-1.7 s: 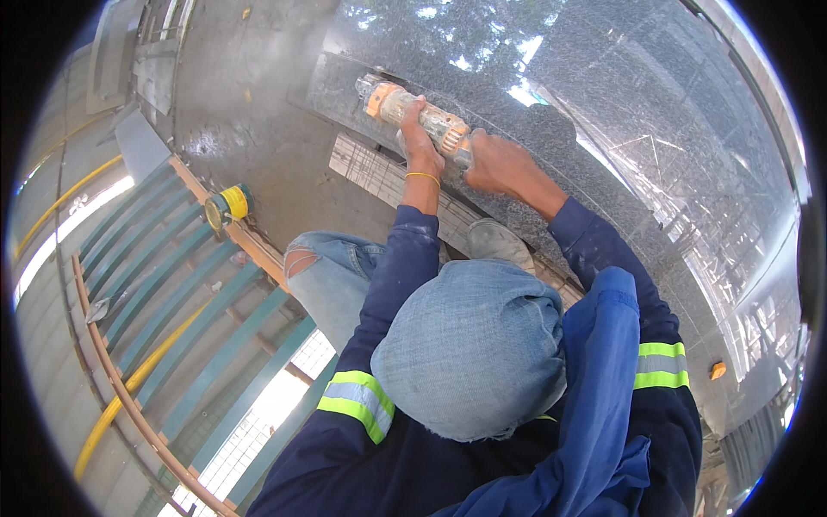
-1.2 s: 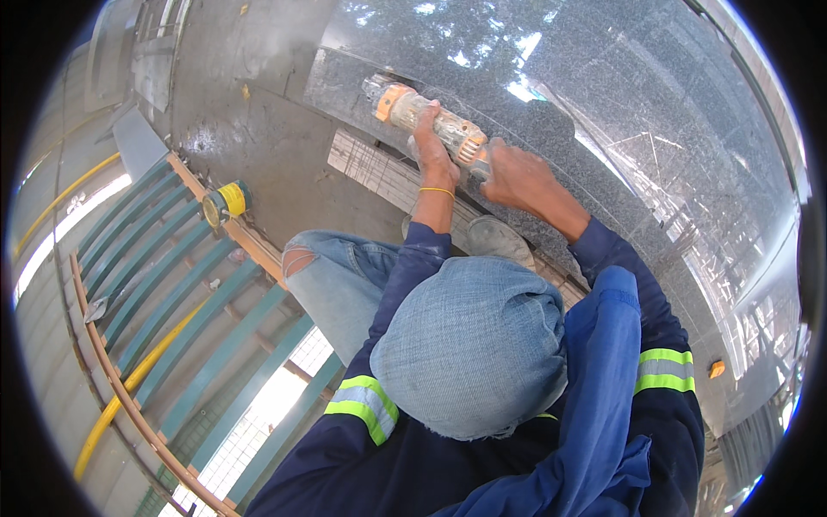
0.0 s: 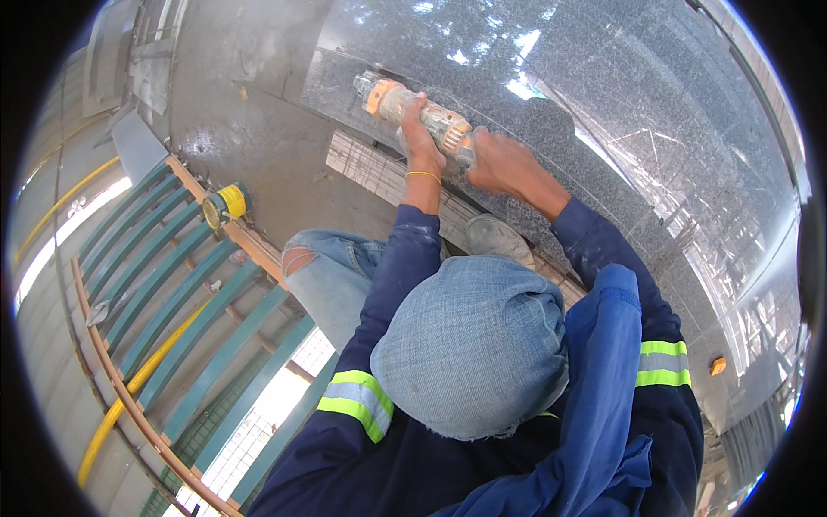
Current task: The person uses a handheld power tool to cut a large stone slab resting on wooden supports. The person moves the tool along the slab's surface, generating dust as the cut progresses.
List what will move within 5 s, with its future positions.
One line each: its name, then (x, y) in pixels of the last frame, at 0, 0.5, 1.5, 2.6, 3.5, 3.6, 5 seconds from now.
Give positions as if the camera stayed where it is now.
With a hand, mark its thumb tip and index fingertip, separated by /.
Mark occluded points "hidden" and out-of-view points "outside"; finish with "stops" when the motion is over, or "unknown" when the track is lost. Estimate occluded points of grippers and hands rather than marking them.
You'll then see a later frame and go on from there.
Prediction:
orange and grey angle grinder: (416, 114) (424, 121) (419, 122) (420, 120) (426, 123) (430, 125) (421, 119)
right hand: (483, 164)/(487, 151) (492, 180)/(498, 162) (488, 175)/(493, 160) (488, 175)/(492, 157) (491, 183)/(500, 161) (494, 186)/(503, 164) (490, 170)/(493, 157)

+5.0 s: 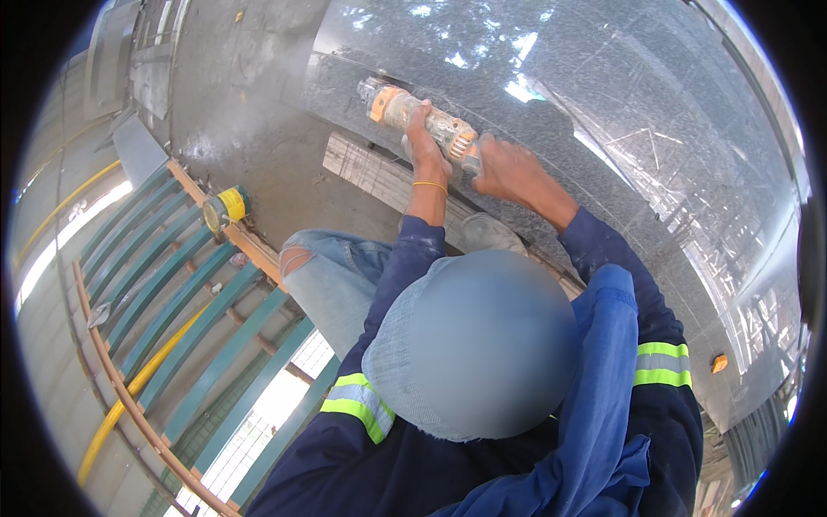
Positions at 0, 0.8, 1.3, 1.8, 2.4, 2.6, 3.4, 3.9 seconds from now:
orange and grey angle grinder: (421, 121) (420, 122) (426, 125) (433, 130) (428, 125) (436, 131) (436, 132) (428, 128)
left hand: (427, 103)/(428, 104) (426, 104)/(430, 105) (431, 107)/(434, 107) (436, 112)/(436, 111) (432, 108)/(433, 108) (439, 113)/(439, 113) (439, 115)/(438, 112) (435, 109)/(437, 109)
right hand: (490, 172)/(494, 159) (489, 174)/(493, 158) (494, 179)/(498, 163) (497, 190)/(505, 169) (494, 181)/(499, 163) (499, 193)/(507, 169) (498, 194)/(508, 172) (496, 182)/(502, 165)

